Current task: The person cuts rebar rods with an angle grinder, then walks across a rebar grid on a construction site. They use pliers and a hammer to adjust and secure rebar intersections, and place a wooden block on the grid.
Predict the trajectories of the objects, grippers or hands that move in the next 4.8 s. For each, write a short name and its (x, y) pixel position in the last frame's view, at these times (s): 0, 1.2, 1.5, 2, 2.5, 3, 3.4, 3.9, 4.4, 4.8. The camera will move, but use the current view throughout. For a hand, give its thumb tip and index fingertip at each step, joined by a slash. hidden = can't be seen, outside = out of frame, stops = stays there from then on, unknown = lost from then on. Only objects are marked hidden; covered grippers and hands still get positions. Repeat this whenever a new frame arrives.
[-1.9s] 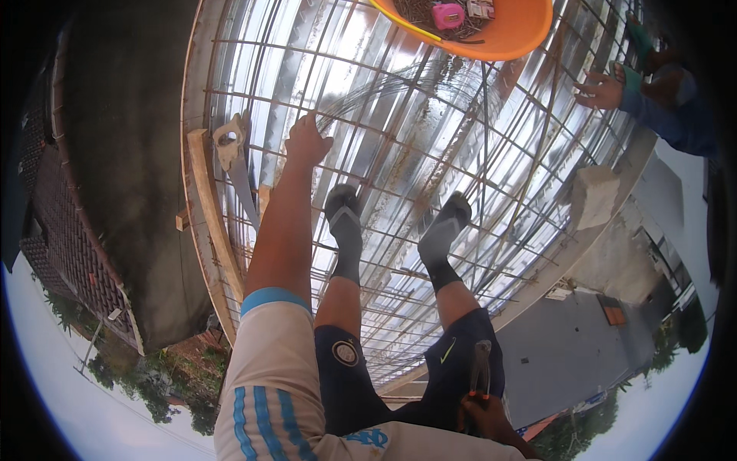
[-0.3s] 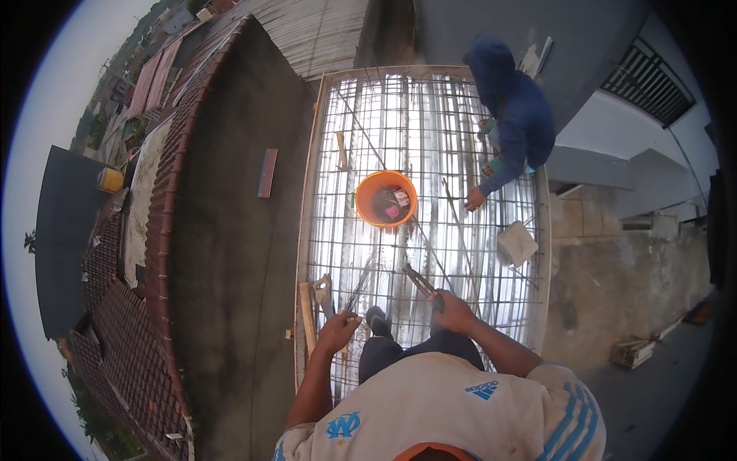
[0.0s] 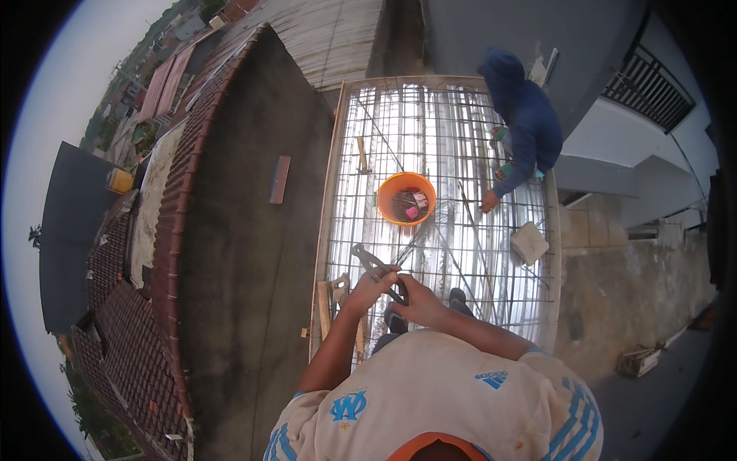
metal pincer pliers: (378, 271) (323, 310) (320, 308) (320, 308) (324, 317) (326, 316) (322, 314) (316, 310) (320, 314) (321, 314)
bundle of thin tie wire: (404, 251) (384, 289) (391, 296) (389, 300) (389, 309) (385, 309) (383, 303) (378, 299) (379, 303) (380, 307)
left hand: (396, 278)/(397, 274) (334, 317)/(340, 304) (329, 314)/(335, 305) (327, 317)/(329, 310) (331, 331)/(332, 326) (332, 328)/(333, 325) (332, 323)/(330, 319) stops
right hand: (395, 306)/(398, 279) (459, 286)/(463, 283) (468, 303)/(472, 301) (476, 305)/(482, 299) (459, 299)/(461, 295) (457, 299)/(471, 300) (459, 310)/(464, 316) (473, 304)/(473, 300) (476, 304)/(473, 308) (475, 317)/(478, 324)

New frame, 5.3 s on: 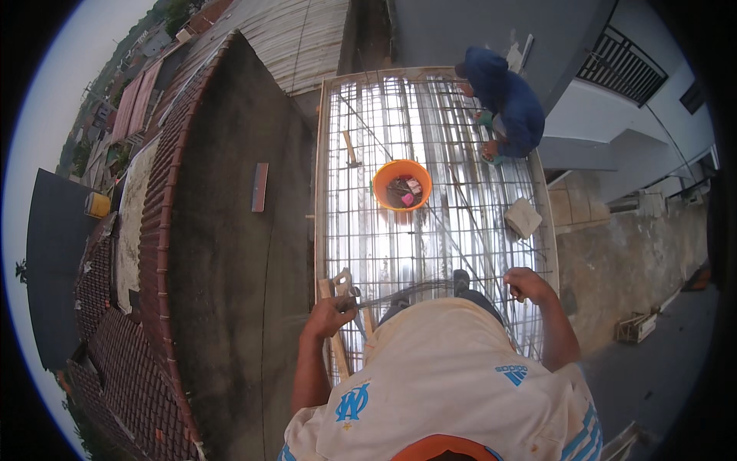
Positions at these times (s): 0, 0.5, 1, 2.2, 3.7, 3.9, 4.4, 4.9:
metal pincer pliers: (347, 303) (347, 303) (330, 301) (319, 300) (328, 307) (333, 309) (353, 312) (381, 304)
bundle of thin tie wire: (408, 289) (407, 289) (395, 272) (393, 266) (399, 276) (396, 280) (408, 291) (425, 295)
left hand: (355, 312)/(350, 307) (356, 312)/(350, 305) (342, 307)/(337, 304) (334, 305)/(332, 309) (344, 314)/(341, 313) (345, 316)/(341, 313) (363, 323)/(359, 318) (388, 319)/(383, 311)
right hand: (506, 278)/(508, 285) (511, 274)/(512, 279) (504, 278)/(501, 282) (494, 269)/(490, 263) (477, 237)/(481, 235) (482, 258)/(490, 257) (513, 240)/(515, 239) (552, 224)/(555, 224)

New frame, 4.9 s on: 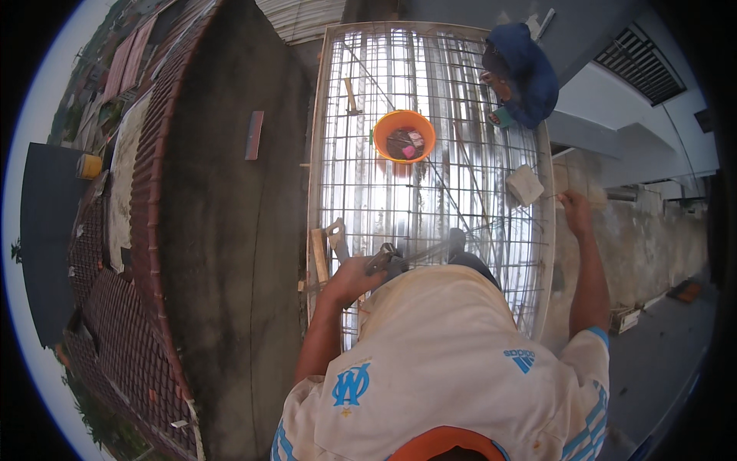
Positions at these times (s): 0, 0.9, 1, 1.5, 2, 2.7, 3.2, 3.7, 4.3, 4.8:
metal pincer pliers: (379, 259) (328, 254) (317, 258) (328, 266) (339, 239) (351, 250) (394, 236) (410, 255) (397, 255) (425, 264)
bundle of thin tie wire: (426, 252) (389, 233) (370, 225) (352, 222) (352, 206) (361, 221) (389, 204) (393, 216) (402, 218) (434, 215)
left hand: (385, 275)/(380, 266) (331, 266)/(328, 259) (324, 271)/(320, 266) (338, 277)/(332, 263) (353, 247)/(346, 243) (362, 256)/(360, 258) (396, 239)/(397, 233) (411, 266)/(407, 259) (400, 265)/(395, 265) (424, 263)/(417, 264)
right hand: (561, 196)/(563, 197) (673, 260)/(673, 266) (671, 259)/(669, 262) (629, 287)/(626, 290) (579, 304)/(579, 307) (575, 294)/(573, 300) (477, 240)/(477, 240) (426, 263)/(424, 262) (422, 265)/(421, 262) (460, 252)/(456, 250)

